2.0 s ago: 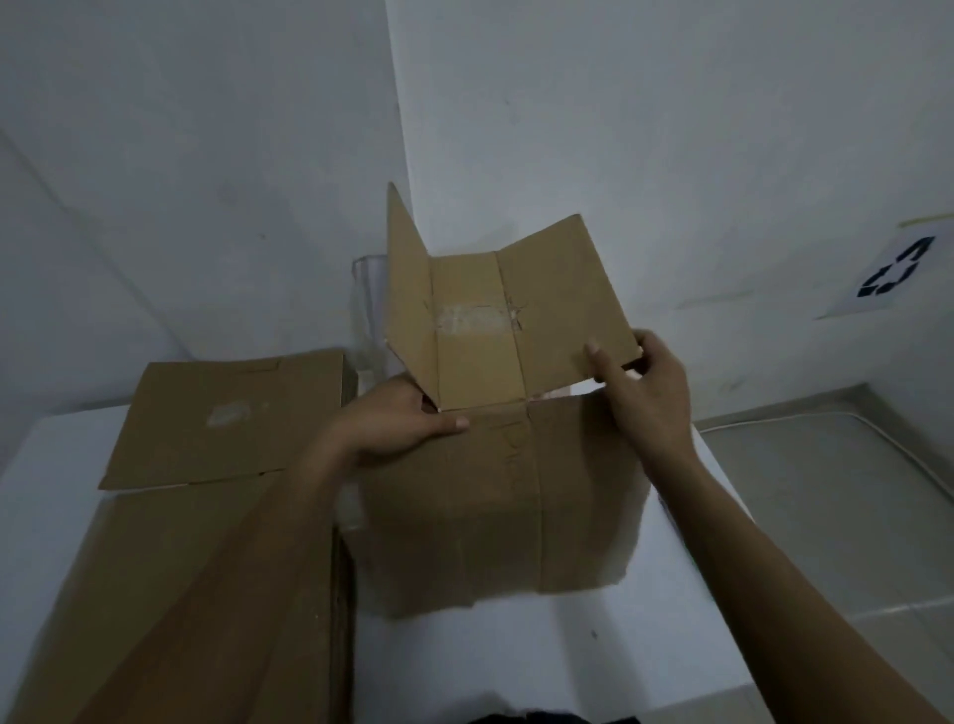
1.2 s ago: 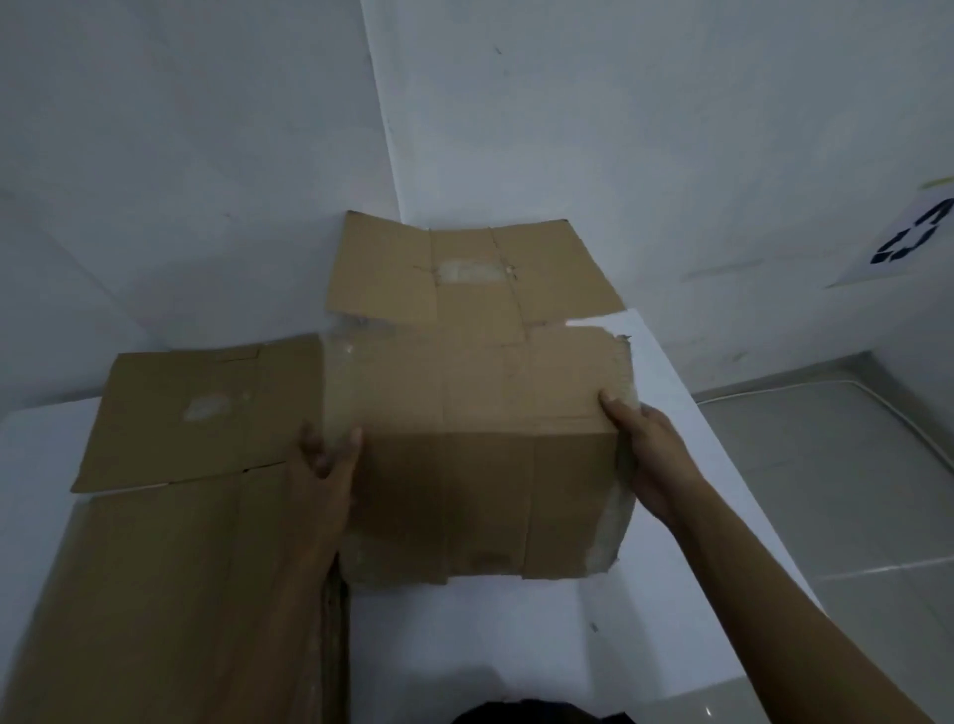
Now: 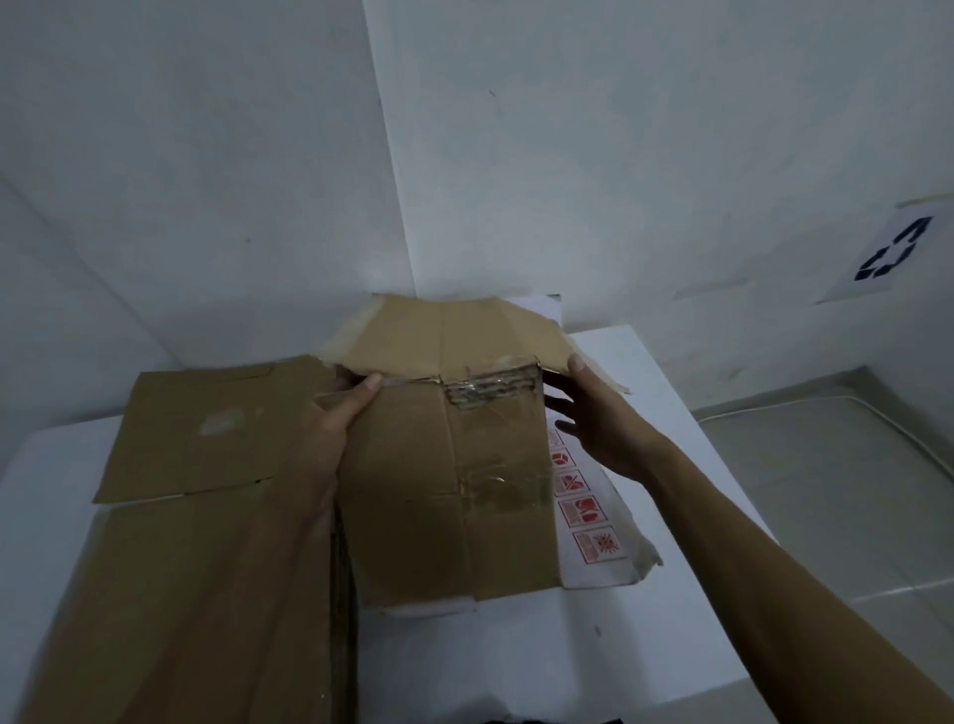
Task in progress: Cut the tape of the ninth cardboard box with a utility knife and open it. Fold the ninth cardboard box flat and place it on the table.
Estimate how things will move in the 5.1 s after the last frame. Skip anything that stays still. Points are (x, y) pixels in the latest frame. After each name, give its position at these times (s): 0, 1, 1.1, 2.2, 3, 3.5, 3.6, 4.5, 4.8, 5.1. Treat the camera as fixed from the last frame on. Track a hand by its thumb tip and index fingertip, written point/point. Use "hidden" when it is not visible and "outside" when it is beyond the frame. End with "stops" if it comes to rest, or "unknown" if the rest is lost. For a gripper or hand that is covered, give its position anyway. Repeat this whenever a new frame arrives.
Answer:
brown cardboard box with white inner side: (477, 440) (511, 521) (509, 527) (406, 557) (99, 555) (185, 582) (191, 581) (201, 566) stops
left hand: (381, 375)/(386, 364) (433, 525)/(384, 521) (430, 517)/(385, 521) (272, 563)/(263, 560) outside (57, 633)/(62, 628) (57, 635)/(61, 625) (86, 613)/(47, 592) (161, 583)/(141, 533) (386, 574)/(379, 529)
right hand: (566, 354)/(536, 356) (589, 527)/(628, 512) (590, 521)/(627, 511) (512, 477)/(497, 474) (224, 473)/(214, 471) (294, 533)/(324, 516) (306, 539)/(338, 512) (304, 548)/(361, 522) (381, 548)/(411, 535) (570, 578)/(571, 562)

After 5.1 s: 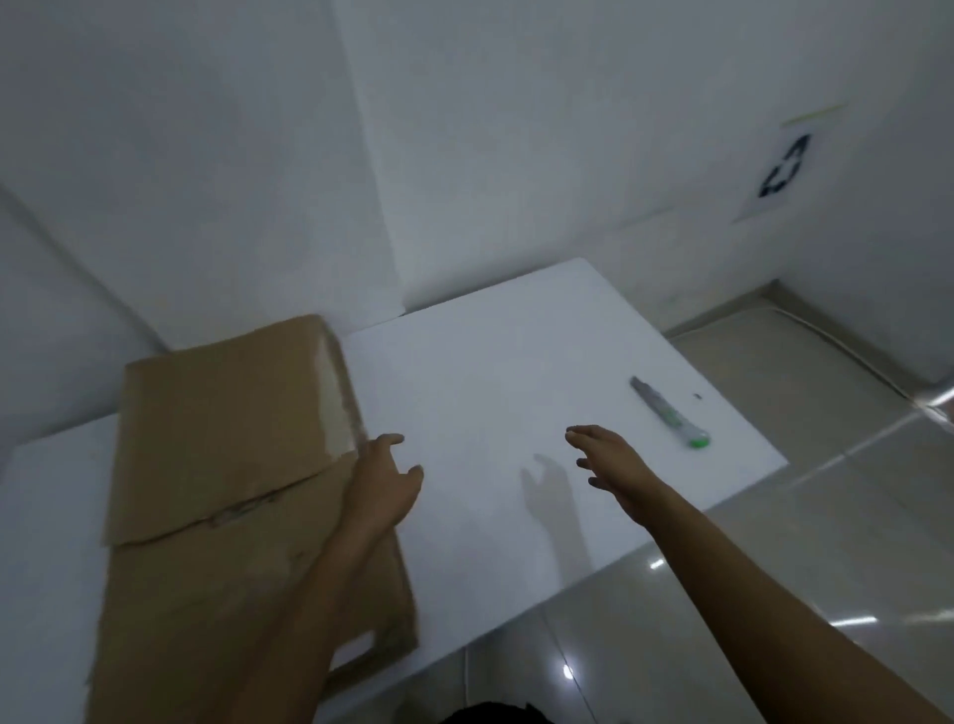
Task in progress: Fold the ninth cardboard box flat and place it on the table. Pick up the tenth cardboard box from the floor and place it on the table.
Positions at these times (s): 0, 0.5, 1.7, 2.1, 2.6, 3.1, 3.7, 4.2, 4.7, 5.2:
brown cardboard box with yellow printed inner side: hidden (636, 389) (636, 389) (636, 389) (611, 406) (655, 369) (782, 271) (817, 253) (692, 386) (585, 361)
left hand: (417, 471)/(400, 441) (752, 416)/(733, 396) (727, 295)/(705, 296) (633, 370)/(621, 373) (617, 410)/(596, 441) (639, 375)/(640, 385) (762, 268)/(741, 291) (824, 270)/(787, 287) (695, 463)/(640, 452) (667, 355)/(570, 378)
right hand: (570, 435)/(567, 432) (892, 412)/(874, 412) (785, 289)/(775, 294) (696, 355)/(694, 354) (645, 412)/(646, 416) (683, 361)/(682, 376) (842, 275)/(814, 295) (895, 258)/(838, 275) (787, 365)/(717, 352) (644, 371)/(629, 329)

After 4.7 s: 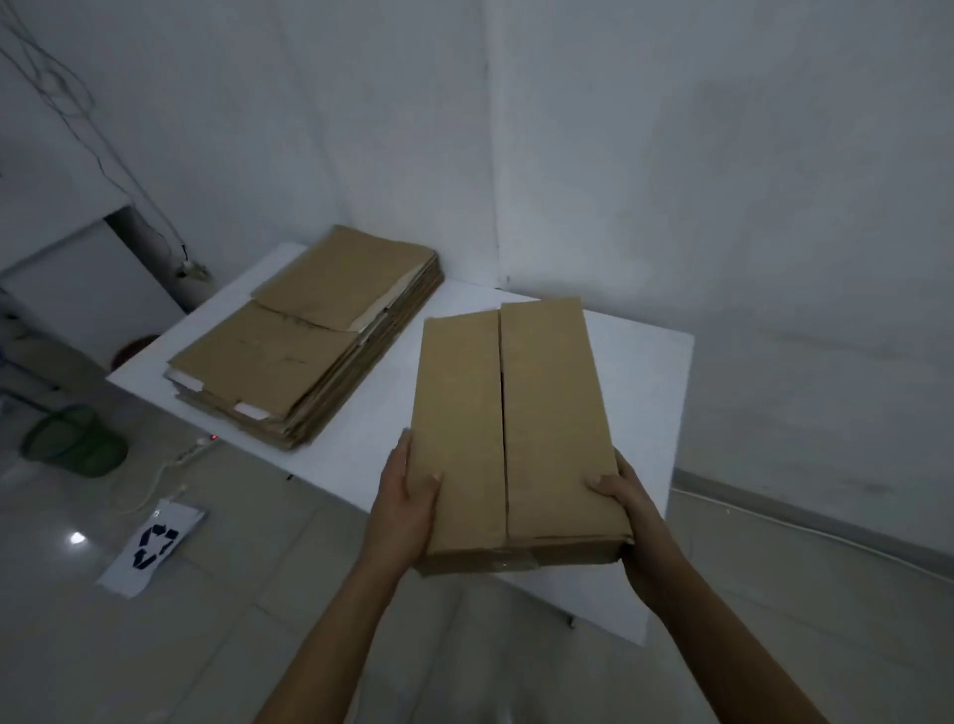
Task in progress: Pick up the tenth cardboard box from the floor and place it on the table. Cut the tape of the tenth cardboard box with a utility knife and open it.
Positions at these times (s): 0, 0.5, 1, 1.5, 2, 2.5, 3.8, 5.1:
brown cardboard box with yellow printed inner side: (511, 433) (466, 356) (435, 344) (449, 336) (439, 334) (424, 366) (478, 424) (475, 424)
gray and green utility knife: (590, 491) (590, 491) (590, 491) (595, 481) (487, 357) (451, 397) (469, 364) (507, 453)
left hand: (430, 465)/(411, 427) (476, 375)/(455, 363) (428, 363)/(431, 358) (436, 355)/(442, 346) (421, 358)/(432, 353) (372, 382)/(381, 372) (430, 357)/(430, 345) (436, 369)/(448, 348)
right hand: (589, 480)/(590, 444) (480, 387)/(532, 365) (445, 364)/(469, 353) (560, 494)/(599, 486) (458, 327)/(465, 334) (417, 391)/(428, 384) (444, 337)/(459, 352) (480, 410)/(491, 427)

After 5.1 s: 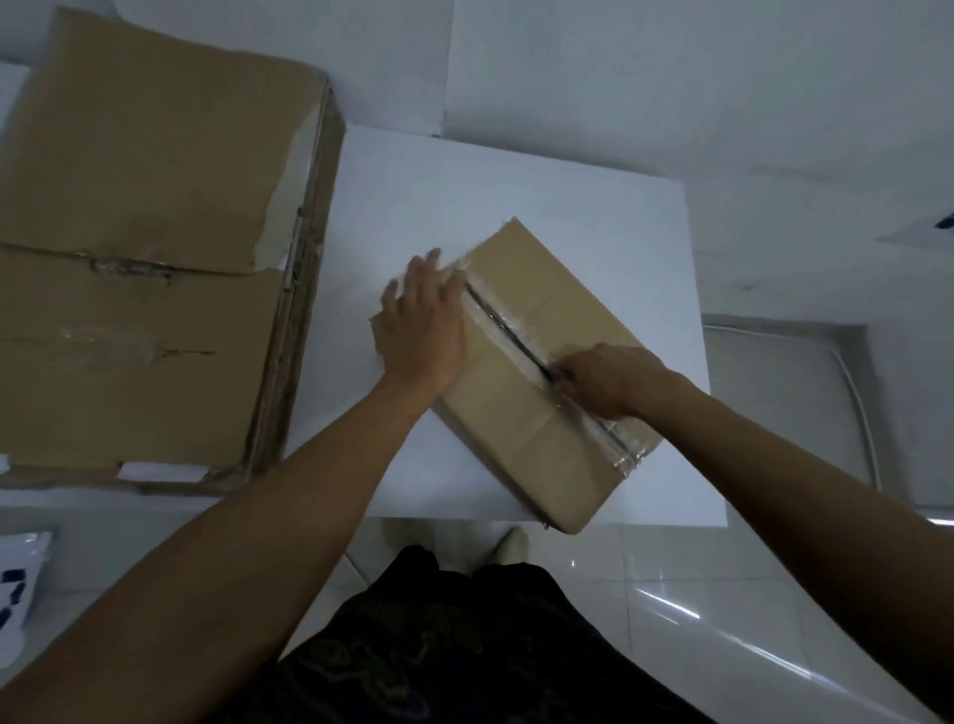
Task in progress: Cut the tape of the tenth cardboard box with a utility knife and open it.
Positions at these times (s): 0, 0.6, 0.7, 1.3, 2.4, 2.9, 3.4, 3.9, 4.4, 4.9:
brown cardboard box with yellow printed inner side: (522, 373) (535, 375) (535, 374) (504, 370) (538, 370) (521, 365) (514, 362) (514, 370) (510, 351) (473, 319)
gray and green utility knife: (589, 406) (634, 452) (639, 453) (717, 504) (646, 491) (651, 489) (626, 551) (676, 524) (615, 539) (591, 476)
left hand: (449, 314)/(454, 276) (536, 356)/(523, 306) (537, 357)/(526, 306) (506, 347)/(474, 304) (672, 390)/(662, 333) (657, 386)/(644, 332) (660, 386)/(645, 330) (571, 382)/(564, 321) (544, 351)/(572, 258) (430, 275)/(347, 253)
right hand: (555, 369)/(558, 378) (659, 453)/(654, 460) (666, 461)/(657, 465) (710, 453)/(695, 482) (658, 444)/(638, 459) (658, 443)/(641, 459) (613, 496)/(608, 519) (669, 480)/(655, 494) (609, 506)/(603, 508) (575, 450)/(585, 458)

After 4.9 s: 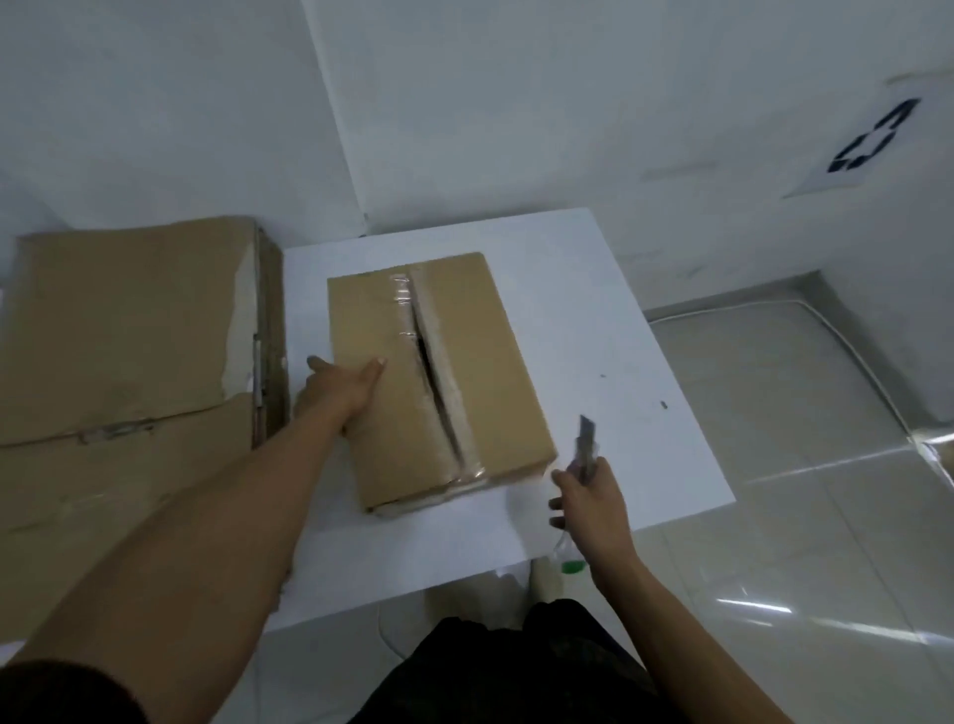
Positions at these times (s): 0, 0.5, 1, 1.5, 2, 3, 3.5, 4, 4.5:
brown cardboard box with yellow printed inner side: (437, 381) (428, 381) (437, 369) (435, 367) (424, 371) (408, 387) (403, 383) (419, 385) (454, 369)
gray and green utility knife: (578, 493) (575, 408) (595, 476) (589, 452) (545, 499) (566, 465) (576, 450) stops
left hand: (384, 354)/(308, 357) (408, 406)/(395, 363) (559, 381)/(534, 311) (554, 370)/(534, 310) (557, 375)/(533, 311) (465, 496)/(478, 445) (475, 475)/(476, 451) (467, 480)/(476, 469) (505, 458)/(455, 426)
right hand: (556, 473)/(567, 478) (555, 399)/(559, 386) (573, 427)/(564, 461) (568, 398)/(562, 437) (530, 454)/(528, 477) (519, 457)/(496, 379) (520, 442)/(469, 408) (519, 439)/(468, 403) (587, 356)/(614, 309)

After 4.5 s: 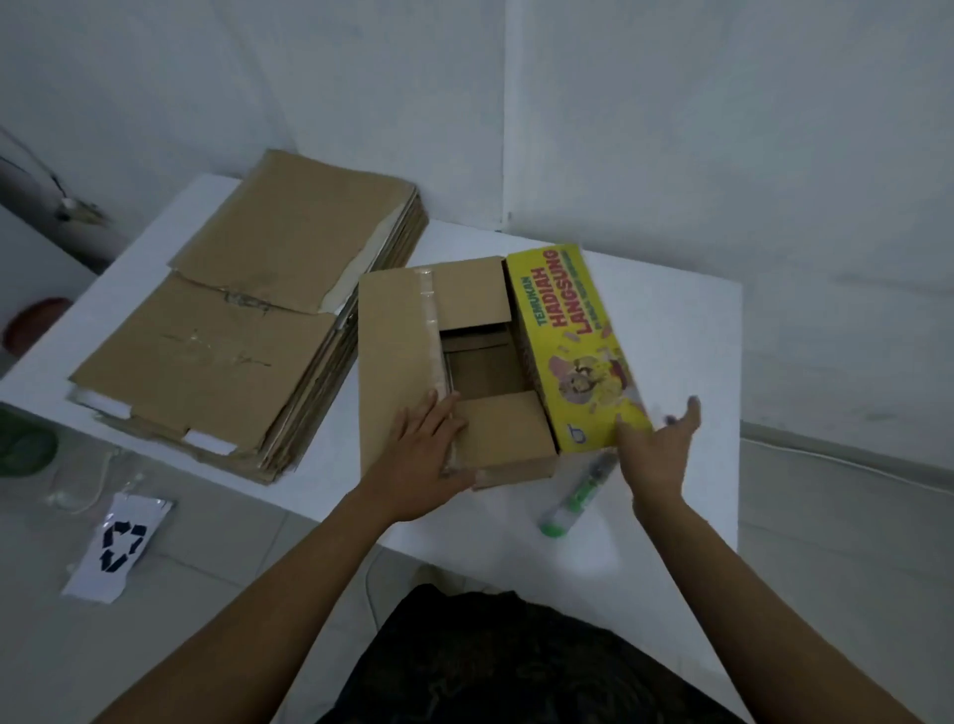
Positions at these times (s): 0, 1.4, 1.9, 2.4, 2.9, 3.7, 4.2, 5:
brown cardboard box with yellow printed inner side: (484, 370) (447, 372) (443, 363) (432, 362) (439, 366) (447, 352) (393, 255) (383, 194)
left hand: (483, 470)/(466, 422) (422, 405)/(423, 369) (494, 477)/(511, 456) (463, 425)/(464, 416) (396, 321)/(396, 268) (485, 459)/(502, 446) (349, 299)/(385, 275) (347, 220)/(384, 204)
right hand: (621, 422)/(681, 390) (540, 460)/(547, 463) (675, 451)/(656, 445) (489, 452)/(532, 431) (459, 463)/(535, 435) (524, 495)/(582, 492) (492, 322)/(521, 284) (475, 274)/(447, 298)

